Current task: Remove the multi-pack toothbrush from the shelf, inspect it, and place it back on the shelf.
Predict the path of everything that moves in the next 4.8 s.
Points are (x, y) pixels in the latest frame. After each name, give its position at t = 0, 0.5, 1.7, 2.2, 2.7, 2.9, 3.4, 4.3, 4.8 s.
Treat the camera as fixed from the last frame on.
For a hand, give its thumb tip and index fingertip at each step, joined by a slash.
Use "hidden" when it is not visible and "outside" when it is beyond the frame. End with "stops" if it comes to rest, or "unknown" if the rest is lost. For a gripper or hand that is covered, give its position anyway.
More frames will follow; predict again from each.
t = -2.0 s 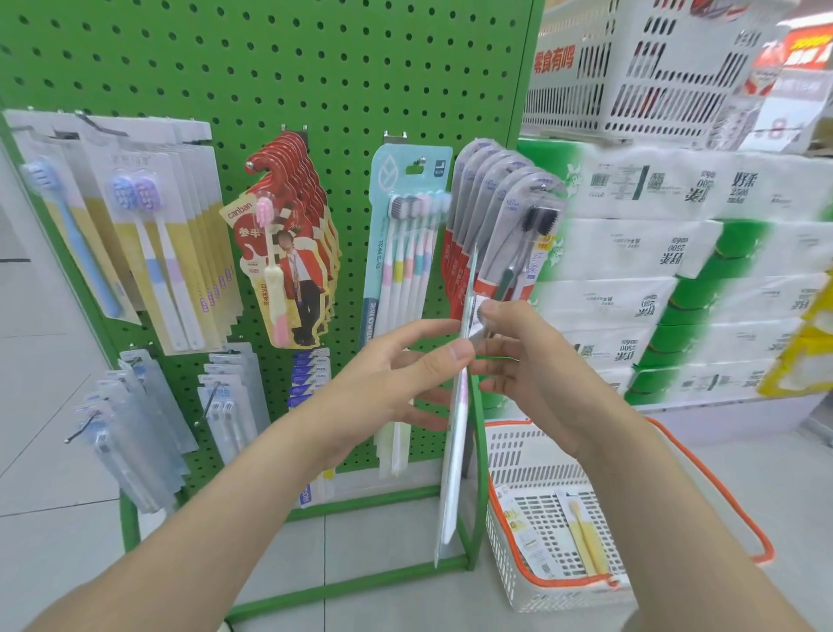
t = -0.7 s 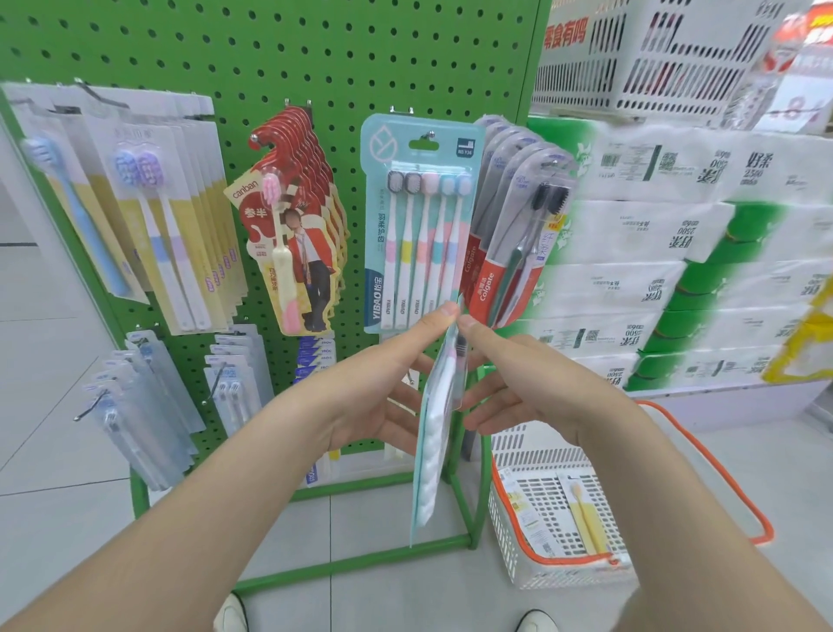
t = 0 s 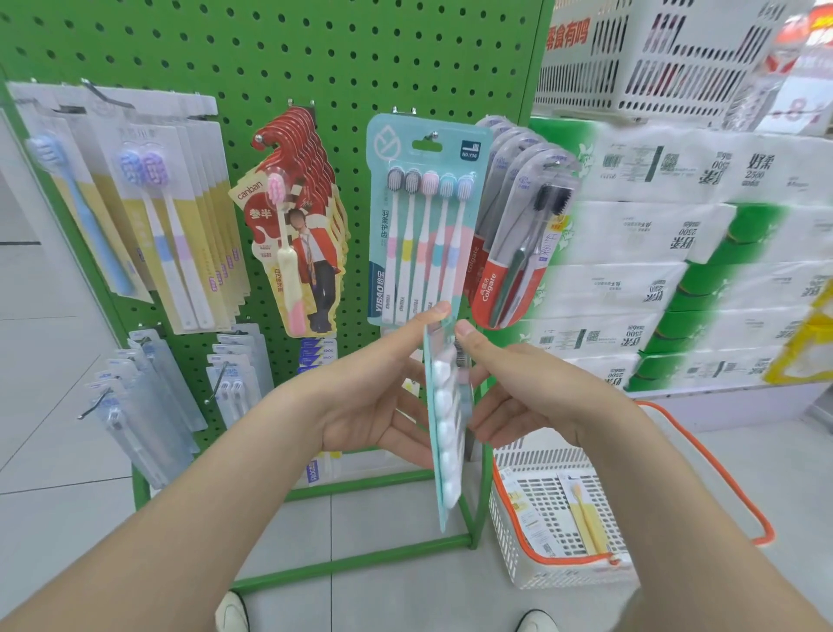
teal five-pack of toothbrushes: (444, 417) (439, 389) (427, 460) (436, 453) (459, 455) (471, 422) (448, 418) (459, 422) (433, 350)
left hand: (457, 313)/(464, 377) (448, 356)/(464, 397) (474, 459)/(471, 409) (457, 467)/(465, 394) (445, 460)/(485, 406) (437, 417)/(473, 368) (435, 329)/(451, 341) (416, 326)/(429, 327) (409, 286)/(431, 290)
right hand: (456, 323)/(463, 387) (450, 352)/(475, 428) (487, 359)/(494, 370) (476, 325)/(476, 345) (481, 297)/(474, 351) (502, 299)/(510, 332) (478, 315)/(501, 308) (466, 416)/(427, 338) (472, 328)/(477, 278)

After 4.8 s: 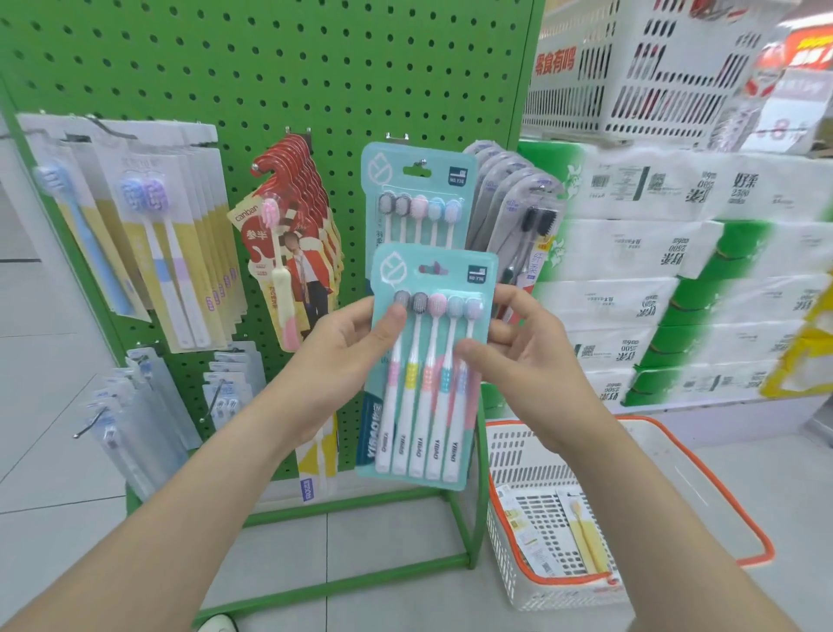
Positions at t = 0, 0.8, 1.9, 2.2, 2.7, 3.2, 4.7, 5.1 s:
teal five-pack of toothbrushes: (424, 369) (360, 312) (416, 259) (402, 254) (384, 259) hidden hidden hidden
teal five-pack of toothbrushes: (416, 219) (427, 242) (540, 228) (541, 232) (458, 266) (420, 262) (403, 226) (403, 226)
red and white Colgate toothbrush twin pack: (527, 250) (527, 250) (527, 250) (527, 250) (527, 250) (527, 250) (527, 250) (534, 266)
left hand: (400, 307)/(422, 310) (355, 285)/(332, 253) (400, 229)/(395, 205) (390, 223)/(386, 206) (401, 223)/(401, 221) (348, 249)/(342, 211) (457, 291)/(470, 275) (484, 285)/(487, 266)
right hand: (462, 347)/(467, 299) (440, 297)/(450, 274) (571, 279)/(599, 234) (578, 282)/(604, 234) (505, 298)/(505, 255) (462, 295)/(463, 264) (560, 283)/(579, 251) (545, 299)/(542, 277)

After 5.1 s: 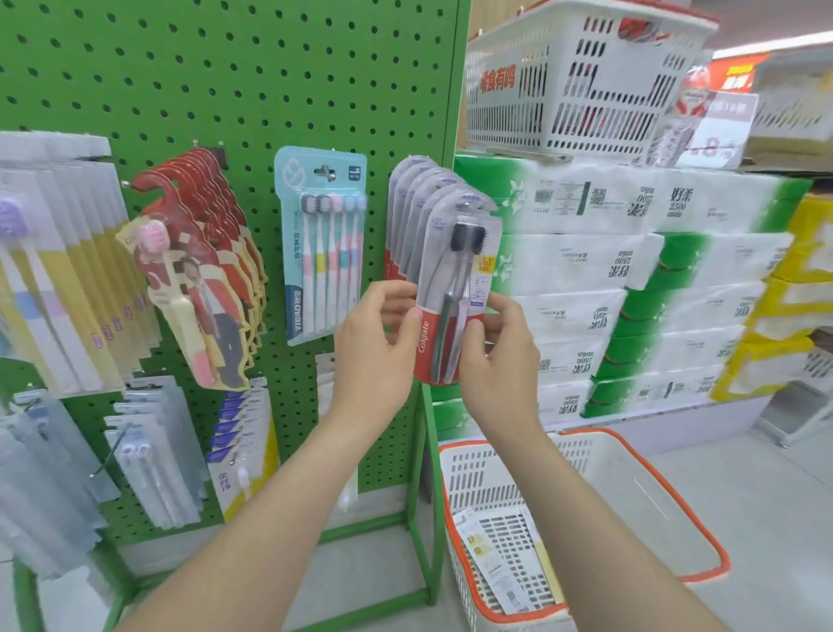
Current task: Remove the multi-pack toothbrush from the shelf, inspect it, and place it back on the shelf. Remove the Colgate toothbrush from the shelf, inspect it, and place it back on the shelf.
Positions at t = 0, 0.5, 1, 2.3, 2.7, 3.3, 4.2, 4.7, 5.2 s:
red and white Colgate toothbrush twin pack: (454, 289) (437, 313) (409, 447) (419, 477) (436, 439) (416, 455) (426, 420) (425, 430) (413, 484)
left hand: (413, 308)/(416, 288) (409, 313)/(413, 327) (404, 358)/(426, 366) (438, 372)/(443, 376) (461, 448)/(456, 388) (419, 456)/(429, 413) (378, 385)/(401, 363) (401, 397)/(408, 382) (420, 411)/(421, 379)
right hand: (481, 321)/(476, 297) (486, 330)/(476, 316) (452, 346)/(460, 379) (494, 368)/(481, 397) (500, 369)/(490, 391) (461, 402)/(452, 394) (485, 397)/(473, 387) (458, 397)/(438, 386) (448, 402)/(437, 382)

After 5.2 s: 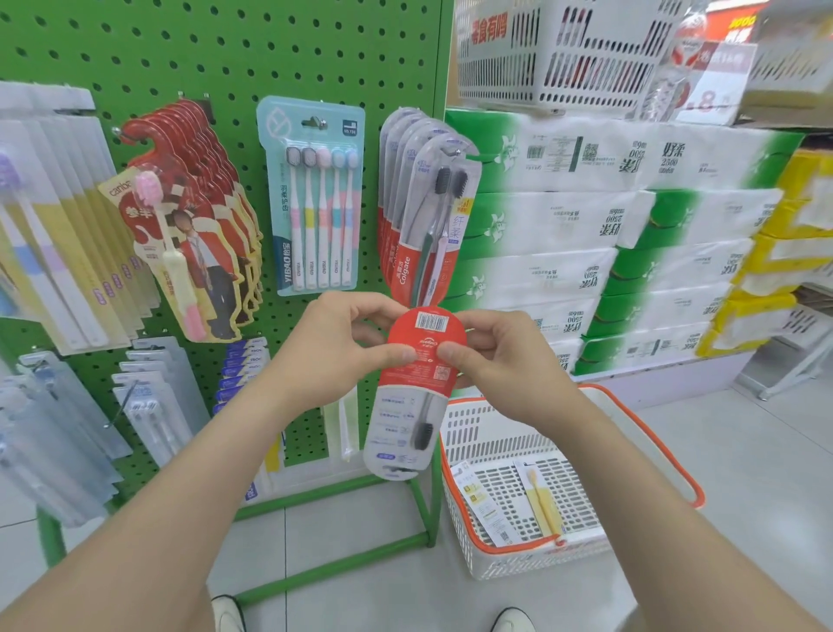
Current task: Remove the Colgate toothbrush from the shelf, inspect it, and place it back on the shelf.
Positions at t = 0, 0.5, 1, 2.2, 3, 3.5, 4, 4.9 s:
red and white Colgate toothbrush twin pack: (411, 395) (415, 382) (423, 340) (434, 361) (438, 363) (447, 368) (464, 368) (437, 362)
left hand: (416, 355)/(417, 326) (415, 387)/(424, 369) (407, 315)/(347, 261) (421, 328)/(433, 324) (422, 335)/(437, 326) (443, 342)/(436, 345) (443, 314)/(431, 338) (435, 311)/(407, 307)
right hand: (443, 348)/(432, 329) (447, 371)/(447, 354) (465, 355)/(465, 358) (463, 330)/(449, 332) (466, 330)/(450, 330) (419, 382)/(443, 328) (450, 358)/(424, 364) (447, 359)/(444, 339)

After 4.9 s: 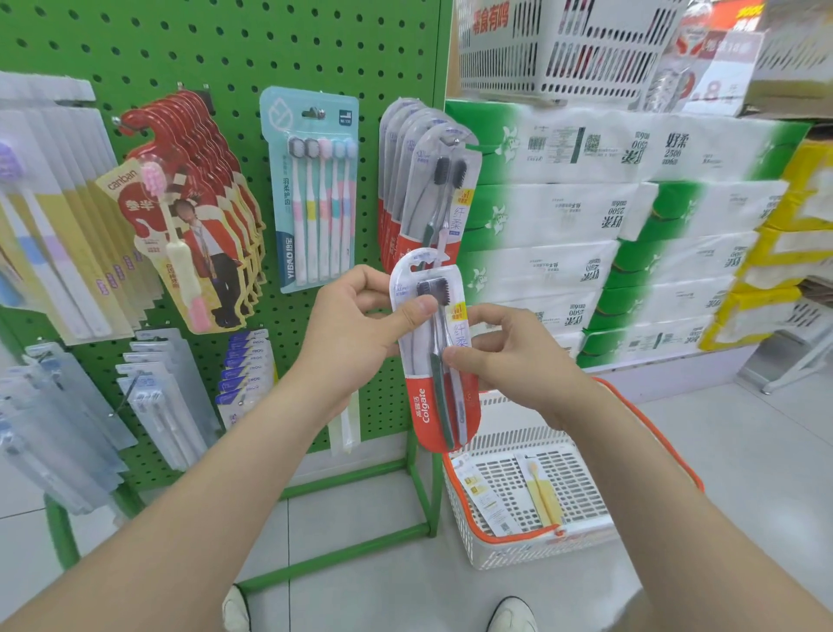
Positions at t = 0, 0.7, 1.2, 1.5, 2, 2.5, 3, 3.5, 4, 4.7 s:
red and white Colgate toothbrush twin pack: (436, 352) (474, 208) (460, 214) (457, 211) (447, 200) (438, 205) stops
red and white Colgate toothbrush twin pack: (436, 208) (436, 208) (436, 208) (436, 208) (436, 208) (396, 198) (387, 182) (324, 206) (378, 269) (374, 365)
left hand: (433, 300)/(406, 298) (424, 257)/(428, 235) (425, 263)/(427, 226) (407, 257)/(419, 235) (407, 214)/(402, 201) (402, 205)/(409, 204) (386, 212)/(391, 208) (319, 245)/(323, 249) (360, 266)/(366, 276) (414, 291)/(410, 317)
right hand: (445, 349)/(443, 329) (489, 228)/(505, 195) (475, 226)/(487, 202) (475, 229)/(488, 217) (475, 226)/(483, 219) (474, 226)/(478, 226) (468, 230)/(475, 226) (464, 280)/(487, 250) (427, 292)/(417, 271) (458, 287)/(442, 303)

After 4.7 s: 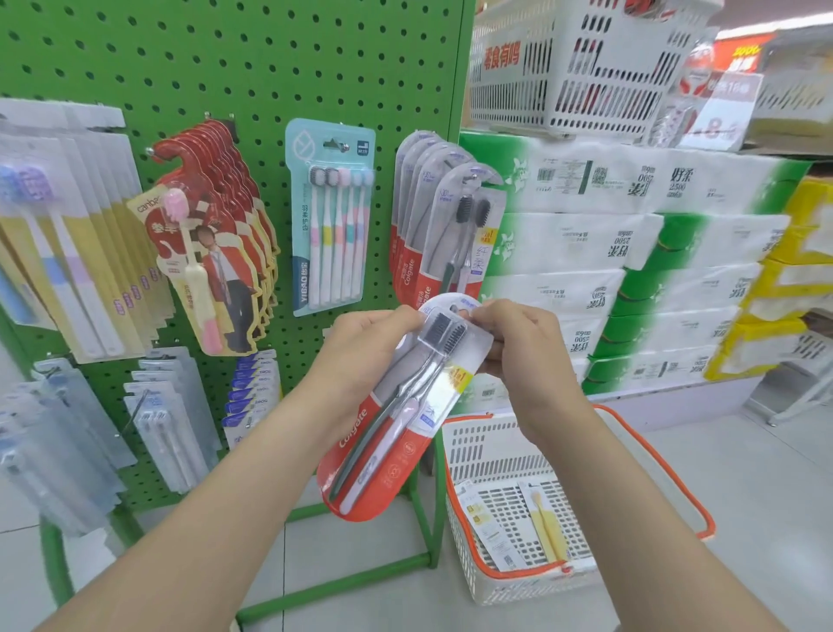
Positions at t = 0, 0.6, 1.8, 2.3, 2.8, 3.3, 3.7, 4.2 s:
red and white Colgate toothbrush twin pack: (404, 407) (409, 413) (440, 335) (475, 306) (473, 315) (447, 294) (426, 281) (410, 302)
left hand: (429, 320)/(423, 345) (440, 322)/(446, 327) (446, 355)/(451, 332) (414, 322)/(411, 307) (444, 381)/(443, 345) (440, 370)/(442, 318) (415, 335)/(426, 306) (391, 285)/(406, 276)
right hand: (473, 317)/(458, 333) (477, 314)/(462, 343) (515, 288)/(507, 284) (533, 261)/(530, 276) (480, 304)/(503, 278) (452, 327)/(460, 307) (444, 373)/(440, 322) (435, 383)/(435, 353)

